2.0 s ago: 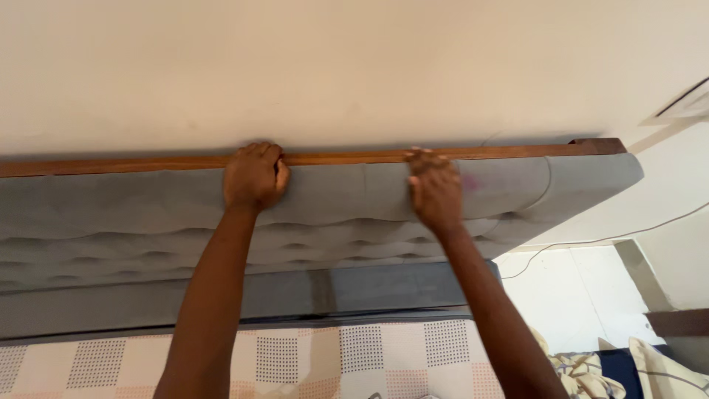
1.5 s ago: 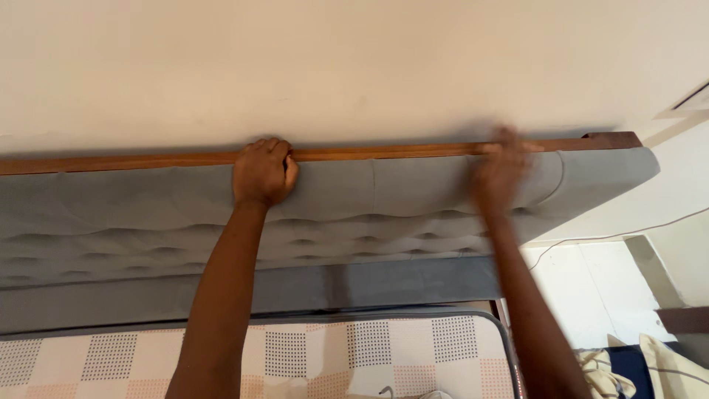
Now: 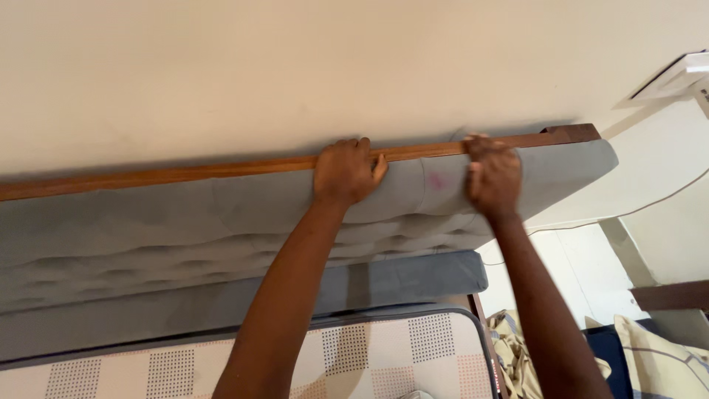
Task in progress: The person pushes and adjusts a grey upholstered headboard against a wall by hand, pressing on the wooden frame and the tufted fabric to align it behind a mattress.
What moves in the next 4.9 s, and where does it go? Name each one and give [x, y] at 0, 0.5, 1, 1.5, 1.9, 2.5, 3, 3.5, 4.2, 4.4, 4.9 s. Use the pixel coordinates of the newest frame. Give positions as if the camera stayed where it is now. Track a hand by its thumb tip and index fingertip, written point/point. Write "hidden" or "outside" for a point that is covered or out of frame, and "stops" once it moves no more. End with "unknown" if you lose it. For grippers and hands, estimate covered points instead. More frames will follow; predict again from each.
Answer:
grey tufted headboard with wooden frame: [305, 219] [309, 224] [308, 223] [309, 222] [305, 221] [308, 222] [320, 223] stops
right hand: [475, 159]/[467, 138] [457, 165]/[449, 147] [555, 166]/[545, 149] [468, 182]/[464, 159] [571, 171]/[569, 151] [501, 169]/[489, 148] [578, 180]/[611, 170] [586, 163]/[611, 157] [608, 185]/[609, 175] [572, 151]/[602, 150] [531, 217]/[520, 212]

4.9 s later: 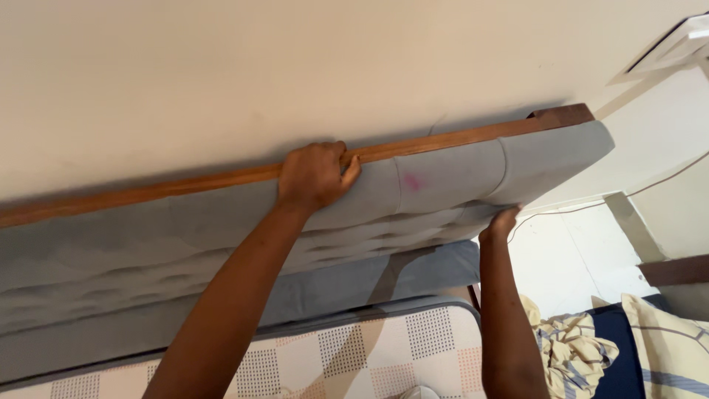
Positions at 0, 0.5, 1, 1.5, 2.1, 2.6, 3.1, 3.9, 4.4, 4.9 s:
grey tufted headboard with wooden frame: [299, 225] [299, 227] [290, 229] [264, 230] [227, 248] [190, 247] [181, 253] [178, 252] [145, 259] [119, 261]
left hand: [357, 158]/[339, 164] [354, 162]/[334, 169] [351, 165]/[334, 167] [353, 163]/[338, 168] [218, 211]/[207, 186] [290, 227]/[276, 193] [103, 225]/[55, 201] [104, 221]/[95, 191] [8, 208]/[12, 204] [16, 206]/[20, 204]
right hand: [529, 198]/[517, 192] [536, 183]/[557, 184] [547, 188]/[559, 179] [428, 132]/[428, 141] [436, 143]/[434, 154] [442, 141]/[433, 151] [441, 145]/[432, 150] [450, 149]/[438, 150] [466, 149]/[453, 151] [433, 151]/[430, 150]

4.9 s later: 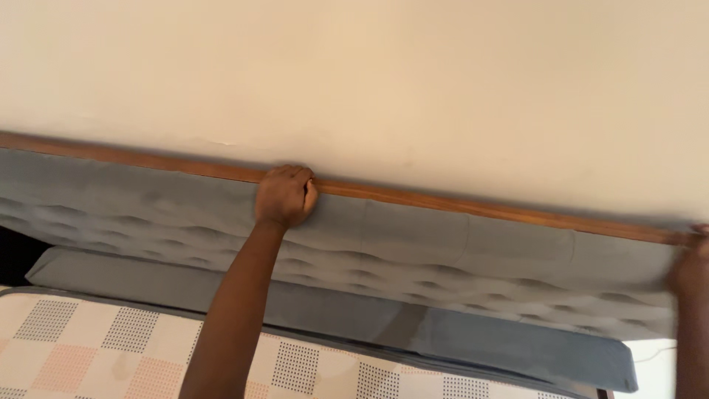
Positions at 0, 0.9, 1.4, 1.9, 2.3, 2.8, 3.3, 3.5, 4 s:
grey tufted headboard with wooden frame: [349, 246] [356, 246] [356, 242] [368, 243] [391, 251] [427, 254] [460, 257] [468, 256] [470, 260]
left hand: [311, 182]/[309, 181] [307, 180]/[306, 181] [305, 178]/[304, 178] [302, 178]/[301, 177] [302, 177]/[299, 176] [531, 222]/[512, 207] [519, 215]/[509, 213] [516, 213]/[508, 210] [511, 213]/[505, 206]
right hand: [678, 234]/[663, 230] [442, 225]/[446, 207] [393, 210]/[396, 188] [489, 225]/[494, 202] [570, 233]/[574, 211] [572, 228]/[576, 208] [571, 236]/[571, 211] [677, 251]/[670, 227] [544, 237]/[542, 212]

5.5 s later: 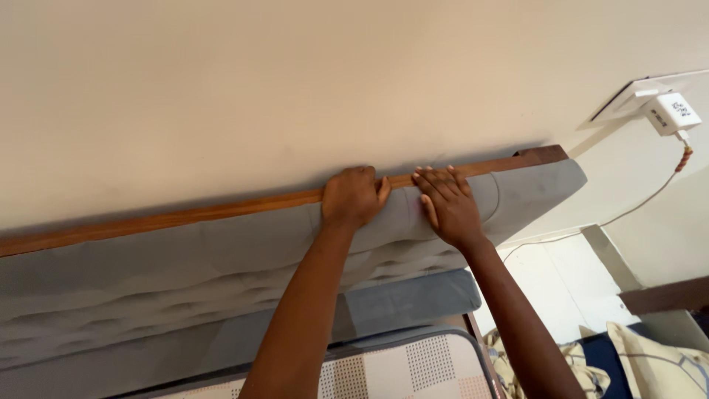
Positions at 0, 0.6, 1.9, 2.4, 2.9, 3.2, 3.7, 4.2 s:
grey tufted headboard with wooden frame: [294, 253] [288, 258] [233, 269] [150, 293] [103, 301] [85, 313] [32, 339] outside
left hand: [385, 181]/[369, 187] [387, 179]/[371, 186] [175, 246]/[155, 221] [57, 271]/[55, 245] outside/[7, 251] outside [10, 284]/[6, 253] [3, 288]/outside
right hand: [438, 193]/[430, 177] [573, 176]/[563, 163] [425, 159]/[419, 180] [448, 169]/[438, 184] [410, 178]/[400, 189] [392, 187]/[384, 192] [98, 258]/[103, 231] [1, 273]/[10, 245]

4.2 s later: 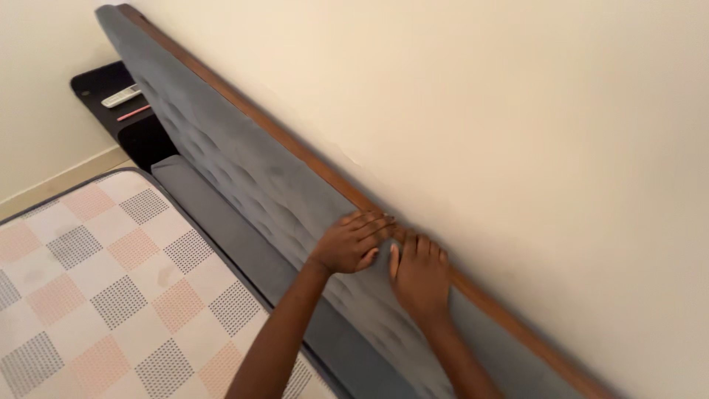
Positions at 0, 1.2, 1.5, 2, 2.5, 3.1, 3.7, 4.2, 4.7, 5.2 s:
grey tufted headboard with wooden frame: [316, 238] [292, 214] [295, 220] [293, 223] [292, 222] [262, 182] [244, 153] [248, 166] [268, 192] [265, 190]
left hand: [373, 246]/[390, 225] [355, 225]/[364, 202] [323, 192]/[327, 177] [296, 169]/[305, 151] [298, 170]/[304, 150] [297, 176]/[309, 159] [304, 167]/[304, 147] [249, 115]/[260, 104] [231, 95]/[228, 80] [264, 138]/[276, 128]
right hand: [395, 248]/[411, 233] [408, 250]/[424, 237] [417, 253]/[429, 241] [415, 257]/[424, 251] [309, 179]/[328, 166] [312, 175]/[326, 170] [319, 182]/[335, 169] [348, 184]/[359, 180] [351, 198]/[362, 192] [347, 193]/[355, 188]

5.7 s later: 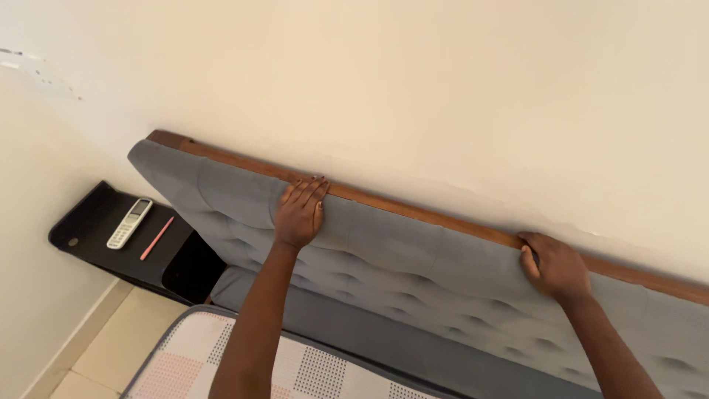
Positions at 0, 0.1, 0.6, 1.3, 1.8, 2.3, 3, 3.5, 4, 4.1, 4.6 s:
grey tufted headboard with wooden frame: [404, 272] [407, 275] [350, 255] [305, 213] [305, 218] [318, 242] [310, 235] [330, 234] [314, 236] [312, 236] [324, 238]
left hand: [319, 202]/[326, 182] [320, 201]/[326, 181] [320, 203]/[324, 181] [295, 193]/[297, 169] [255, 181]/[260, 157] [226, 169]/[228, 149] [212, 156]/[212, 139] [203, 160]/[202, 141] [206, 158]/[208, 141] [206, 157]/[209, 141] [201, 161]/[204, 142]
right hand: [526, 248]/[521, 236] [526, 249]/[522, 238] [389, 251]/[401, 196] [325, 227]/[332, 167] [292, 214]/[309, 163] [274, 205]/[296, 165] [286, 199]/[306, 162] stops

